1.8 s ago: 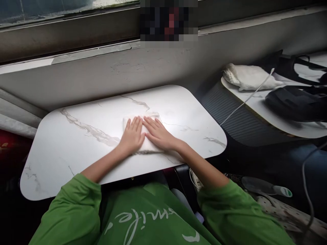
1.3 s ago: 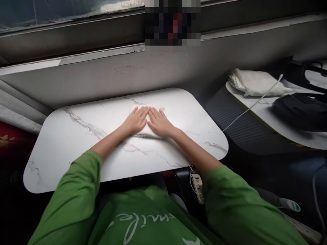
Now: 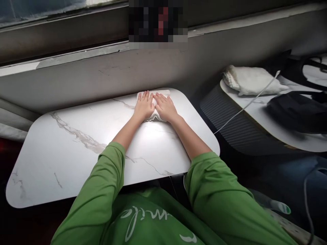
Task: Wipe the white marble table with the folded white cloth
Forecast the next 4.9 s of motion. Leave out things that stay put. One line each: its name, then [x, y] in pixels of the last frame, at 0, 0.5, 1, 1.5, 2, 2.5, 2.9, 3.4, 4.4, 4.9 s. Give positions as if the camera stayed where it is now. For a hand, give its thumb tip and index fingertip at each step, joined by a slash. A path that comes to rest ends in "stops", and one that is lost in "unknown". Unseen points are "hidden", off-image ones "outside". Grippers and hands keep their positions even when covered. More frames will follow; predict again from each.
folded white cloth: [154, 105] [194, 156] [168, 104] [179, 118] [177, 149] [147, 108] [145, 161] [129, 138] [105, 174] [97, 131]
left hand: [152, 104]/[152, 94] [205, 164]/[197, 143] [172, 105]/[169, 94] [180, 121]/[180, 108] [179, 158]/[179, 140] [149, 110]/[147, 98] [149, 172]/[149, 152] [131, 144]/[131, 128] [103, 183]/[110, 163] [94, 128]/[96, 117]
right hand: [156, 105]/[153, 96] [202, 157]/[196, 139] [171, 102]/[167, 93] [181, 116]/[178, 105] [179, 149]/[179, 131] [150, 105]/[148, 96] [149, 162]/[146, 144] [131, 137]/[129, 124] [108, 177]/[101, 158] [95, 131]/[94, 119]

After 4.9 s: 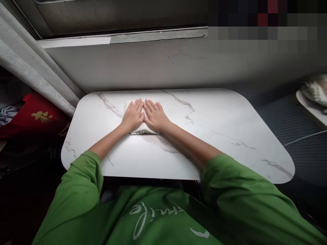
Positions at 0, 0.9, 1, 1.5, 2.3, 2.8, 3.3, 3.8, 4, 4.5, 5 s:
folded white cloth: [143, 117] [124, 156] [120, 145] [111, 107] [85, 141] [98, 107] [87, 159] [110, 108] [120, 109] [128, 170] [142, 109]
left hand: [142, 113]/[144, 103] [123, 155]/[124, 140] [117, 143]/[120, 130] [109, 106]/[109, 97] [78, 142]/[81, 129] [94, 105]/[96, 97] [85, 162]/[85, 145] [107, 107]/[108, 99] [119, 108]/[120, 99] [124, 171]/[125, 152] [141, 107]/[140, 96]
right hand: [142, 116]/[141, 104] [126, 165]/[121, 144] [120, 148]/[117, 132] [111, 106]/[111, 96] [81, 144]/[81, 129] [97, 106]/[97, 96] [86, 164]/[85, 147] [108, 109]/[109, 99] [121, 110]/[121, 99] [129, 176]/[124, 155] [143, 104]/[142, 95]

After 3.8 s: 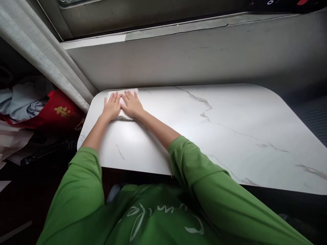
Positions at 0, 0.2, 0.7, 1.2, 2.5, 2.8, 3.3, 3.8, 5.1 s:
folded white cloth: [122, 104] [132, 106] [140, 164] [154, 105] [182, 100] [210, 137] [219, 132] [219, 96] [261, 94]
left hand: [119, 103]/[120, 95] [131, 104]/[132, 96] [135, 164]/[137, 146] [153, 103]/[152, 92] [184, 98]/[182, 87] [214, 139]/[206, 120] [223, 134]/[220, 117] [225, 98]/[221, 85] [276, 93]/[270, 80]
right hand: [120, 105]/[121, 96] [133, 106]/[133, 95] [141, 169]/[136, 149] [156, 100]/[155, 91] [187, 97]/[184, 87] [217, 137]/[208, 120] [223, 128]/[217, 110] [224, 94]/[217, 82] [272, 82]/[259, 75]

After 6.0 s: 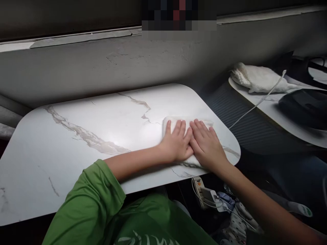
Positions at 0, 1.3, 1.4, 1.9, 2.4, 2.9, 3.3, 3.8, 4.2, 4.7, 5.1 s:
folded white cloth: [189, 140] [145, 158] [137, 141] [114, 115] [111, 180] [92, 113] [91, 117] [84, 180] [72, 141] [66, 131] [30, 199]
left hand: [192, 146]/[189, 127] [148, 165]/[147, 144] [137, 144]/[138, 128] [115, 118]/[114, 106] [114, 187]/[114, 166] [89, 113]/[89, 102] [88, 117]/[88, 107] [83, 178]/[83, 158] [67, 139]/[70, 126] [61, 129]/[65, 118] [25, 201]/[29, 177]
right hand: [191, 136]/[188, 123] [146, 155]/[142, 134] [137, 136]/[135, 120] [114, 113]/[113, 102] [116, 181]/[107, 157] [90, 110]/[90, 102] [91, 114]/[90, 104] [83, 178]/[79, 156] [66, 140]/[68, 125] [62, 129]/[64, 117] [21, 208]/[27, 177]

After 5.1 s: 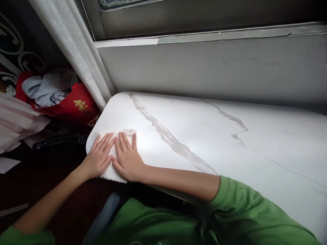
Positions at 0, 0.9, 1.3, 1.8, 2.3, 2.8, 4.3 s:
folded white cloth: [115, 154] [128, 104] [121, 149] [149, 105] [160, 124] [179, 158] [214, 117]
left hand: [111, 154]/[117, 138] [126, 102]/[129, 95] [117, 146]/[124, 133] [149, 101]/[151, 94] [159, 122]/[159, 111] [181, 158]/[184, 140] [220, 116]/[223, 104]
right hand: [111, 157]/[115, 138] [126, 103]/[131, 93] [117, 158]/[120, 134] [151, 101]/[152, 93] [163, 122]/[161, 111] [186, 156]/[181, 135] [222, 111]/[218, 99]

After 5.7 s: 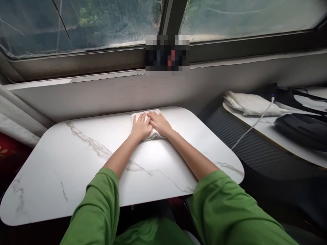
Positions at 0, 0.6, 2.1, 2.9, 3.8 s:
folded white cloth: [149, 125] [194, 167] [195, 126] [175, 167] [136, 124]
left hand: [150, 124]/[150, 117] [202, 170]/[192, 150] [197, 128]/[196, 118] [182, 175]/[177, 155] [135, 125]/[137, 118]
right hand: [150, 120]/[147, 114] [196, 161]/[185, 148] [194, 121]/[190, 115] [178, 165]/[172, 146] [137, 121]/[135, 115]

